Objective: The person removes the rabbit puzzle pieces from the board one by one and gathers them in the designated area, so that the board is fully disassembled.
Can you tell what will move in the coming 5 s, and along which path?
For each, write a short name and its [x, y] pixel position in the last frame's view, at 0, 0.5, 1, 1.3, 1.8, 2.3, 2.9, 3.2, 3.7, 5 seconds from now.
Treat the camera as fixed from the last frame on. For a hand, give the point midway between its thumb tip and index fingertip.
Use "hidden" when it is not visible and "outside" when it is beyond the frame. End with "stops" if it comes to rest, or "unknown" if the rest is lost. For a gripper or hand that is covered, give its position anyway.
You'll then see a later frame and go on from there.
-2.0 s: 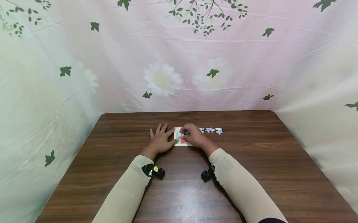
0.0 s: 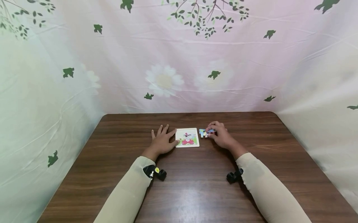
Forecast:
right hand: [210, 135] [210, 137] [209, 138] [208, 139] [208, 137] [201, 137] [191, 137] stops

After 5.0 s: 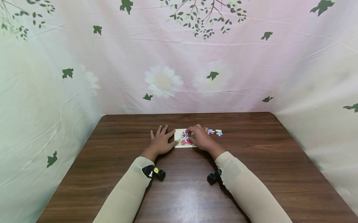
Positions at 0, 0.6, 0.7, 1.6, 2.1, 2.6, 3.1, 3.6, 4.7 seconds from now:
rabbit face puzzle piece: [185, 135] [186, 134] [189, 134] [207, 135] [213, 136] [213, 137] [212, 138] [211, 138] hidden
right hand: [189, 137] [190, 136] [192, 135] [212, 135] [219, 136] [218, 138] [217, 139] [215, 137] [194, 138]

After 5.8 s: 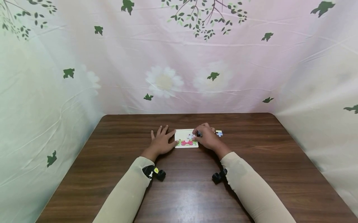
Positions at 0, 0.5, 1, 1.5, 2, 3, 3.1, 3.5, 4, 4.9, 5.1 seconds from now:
pale blue and white puzzle piece: [191, 137] [191, 136] [191, 136] [198, 134] [203, 135] [219, 138] [219, 138] [219, 140] [220, 140] hidden hidden
right hand: [195, 137] [195, 137] [195, 137] [202, 134] [208, 136] [225, 139] [225, 140] [226, 140] [226, 141] [217, 135] [212, 134]

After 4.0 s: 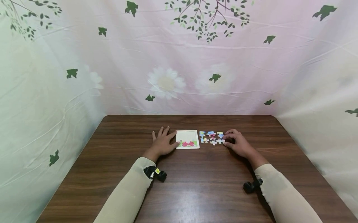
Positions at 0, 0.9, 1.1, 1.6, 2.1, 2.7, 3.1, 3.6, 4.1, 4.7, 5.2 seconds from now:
right hand: [227, 142] [219, 136] [214, 135] [200, 135] [191, 137] [185, 144] stops

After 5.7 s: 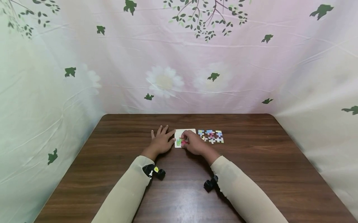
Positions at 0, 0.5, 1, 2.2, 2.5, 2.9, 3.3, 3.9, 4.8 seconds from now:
green corner puzzle piece: [179, 142] [179, 143] [180, 142] [201, 144] [202, 145] [203, 146] [203, 146] [203, 146] hidden
right hand: [184, 144] [183, 144] [185, 143] [207, 146] [207, 146] [208, 148] [208, 149] [208, 148] [193, 143]

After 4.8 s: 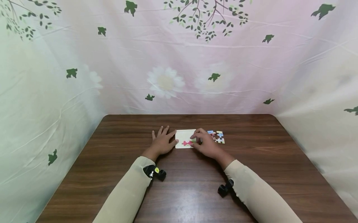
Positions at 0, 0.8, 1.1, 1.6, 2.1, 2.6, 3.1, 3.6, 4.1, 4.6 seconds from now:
pink puzzle piece: [186, 144] [186, 143] [187, 143] [187, 143] [186, 143] [186, 143] [187, 143] [194, 142] [203, 142] [208, 145]
right hand: [194, 143] [189, 146] [190, 146] [191, 145] [191, 144] [191, 143] [192, 143] [200, 142] [209, 143] [215, 145]

